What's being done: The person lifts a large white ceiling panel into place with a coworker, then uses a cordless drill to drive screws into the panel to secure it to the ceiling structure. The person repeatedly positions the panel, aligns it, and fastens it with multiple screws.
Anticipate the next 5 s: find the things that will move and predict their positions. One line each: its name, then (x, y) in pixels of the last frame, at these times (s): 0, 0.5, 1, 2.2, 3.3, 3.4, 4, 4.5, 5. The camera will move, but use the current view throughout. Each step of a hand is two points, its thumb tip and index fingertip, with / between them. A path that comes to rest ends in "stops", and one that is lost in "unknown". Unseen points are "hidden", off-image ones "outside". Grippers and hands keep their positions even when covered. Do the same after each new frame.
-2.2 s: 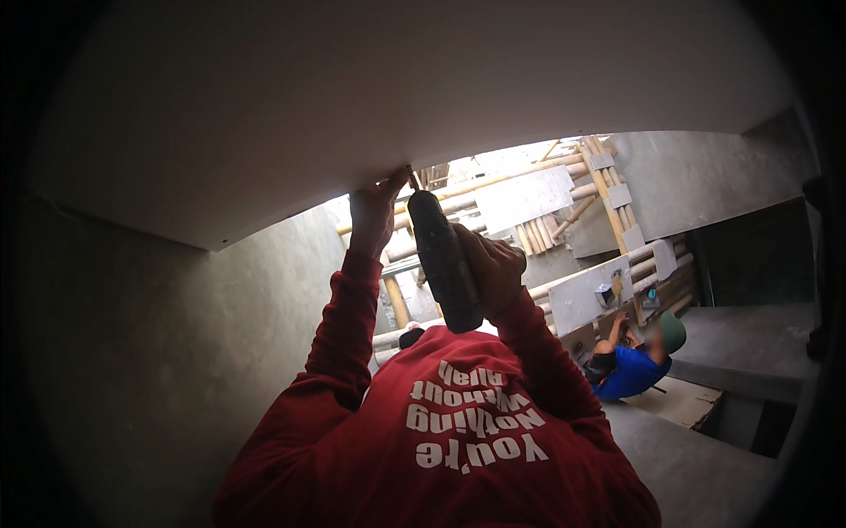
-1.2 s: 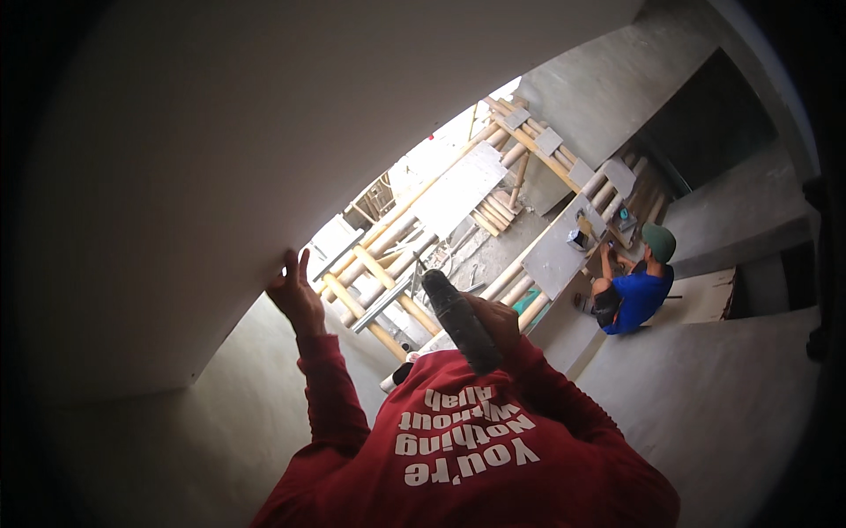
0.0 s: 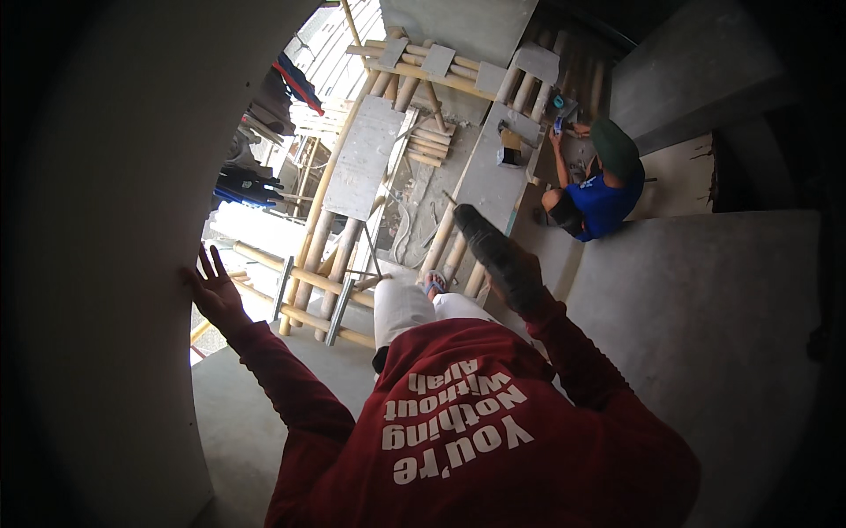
black cordless drill: (497, 255) (403, 152) (336, 101) (332, 96) stops
left hand: (183, 269)/(177, 254) (189, 237)/(186, 214) (244, 98)/(226, 95) (252, 94)/(231, 95) (253, 92)/(234, 91) (253, 91)/(234, 91) (251, 95)/(251, 89) (251, 93)/(245, 86) (252, 108)/(228, 101)
right hand: (492, 263)/(476, 237) (404, 172)/(383, 139) (328, 99)/(311, 81) (329, 100)/(313, 80) (327, 94)/(311, 76) (328, 94)/(312, 75) (334, 91)/(323, 77) stops

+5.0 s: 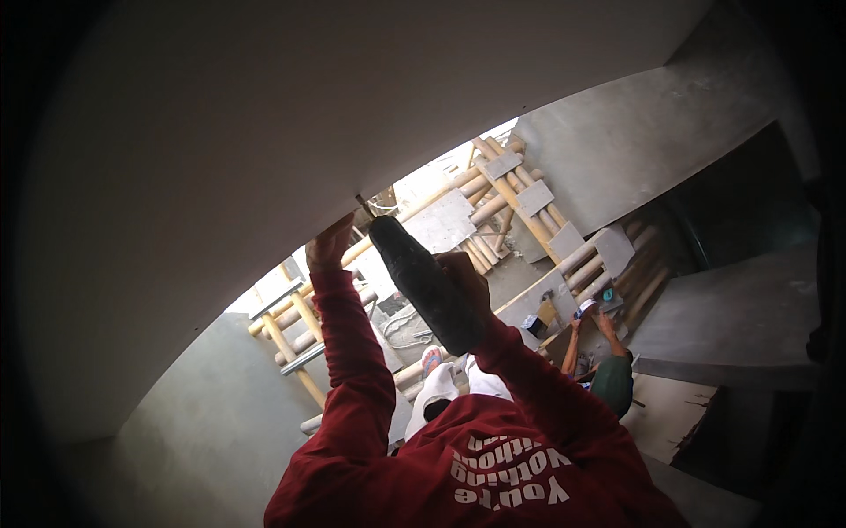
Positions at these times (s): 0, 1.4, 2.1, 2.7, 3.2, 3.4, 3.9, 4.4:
black cordless drill: (424, 284) (442, 283) (424, 283) (492, 337) (521, 363) (532, 366) (573, 358) (602, 327)
left hand: (344, 212)/(326, 180) (334, 221)/(324, 200) (359, 201)/(339, 185) (359, 194)/(335, 187) (351, 193)/(328, 177) (351, 196)/(331, 176) (442, 379)/(446, 372) (469, 364)/(473, 362)
right hand: (423, 286)/(428, 264) (422, 300)/(435, 269) (424, 277)/(418, 248) (478, 342)/(484, 310) (521, 355)/(508, 334) (528, 362)/(522, 334) (554, 361)/(569, 327) (582, 312)/(591, 280)

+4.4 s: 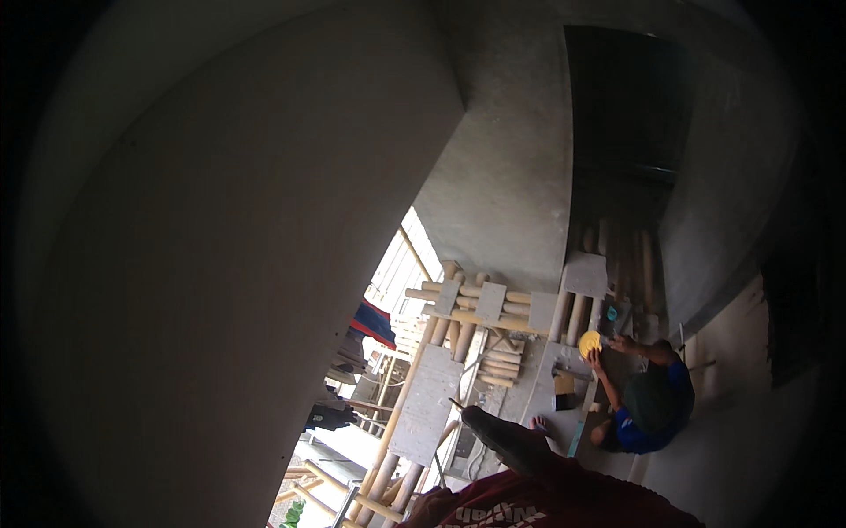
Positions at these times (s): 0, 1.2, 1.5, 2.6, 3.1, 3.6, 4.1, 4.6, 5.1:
black cordless drill: (508, 440) (471, 473) (451, 482) (488, 375) (501, 350) (503, 339) (516, 352) (517, 359) (511, 381)
small black screw: hidden hidden hidden (415, 350) (424, 332) (433, 311) hidden hidden hidden
left hand: (453, 505)/(456, 501) (421, 504)/(421, 503) (394, 481)/(397, 480) (412, 351)/(415, 349) (415, 322)/(427, 324) (448, 327)/(447, 328) (423, 329)/(424, 326) (418, 336)/(427, 336) (424, 349)/(430, 346)
right hand: (478, 443)/(469, 415) (458, 476)/(437, 458) (441, 483)/(420, 466) (485, 393)/(465, 371) (496, 371)/(483, 347) (494, 355)/(481, 335) (510, 376)/(501, 352) (509, 383)/(497, 364) (499, 401)/(489, 372)

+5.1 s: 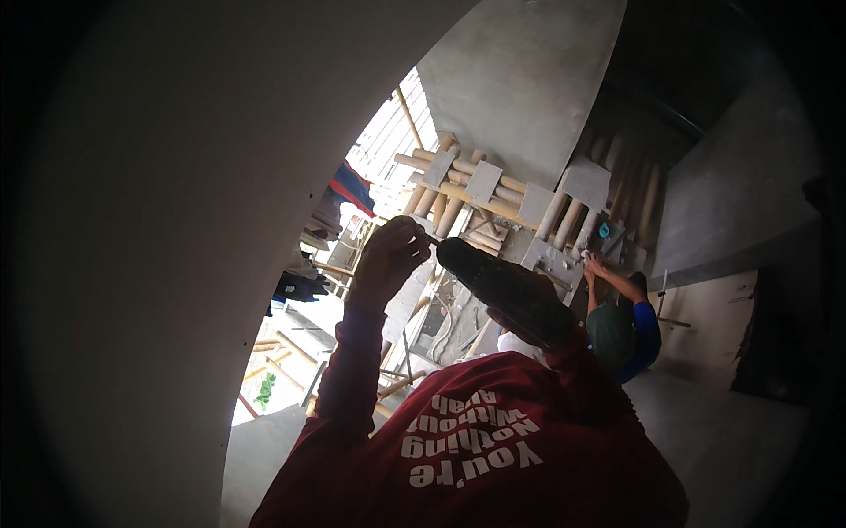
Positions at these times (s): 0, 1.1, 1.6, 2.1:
black cordless drill: (505, 289) (474, 106) (470, 102) (471, 97)
left hand: (407, 230)/(415, 228) (425, 96)/(419, 85) (403, 87)/(408, 83) (343, 141)/(339, 134)
right hand: (487, 309)/(481, 272) (462, 122)/(455, 108) (458, 115)/(451, 103) (459, 112)/(450, 101)

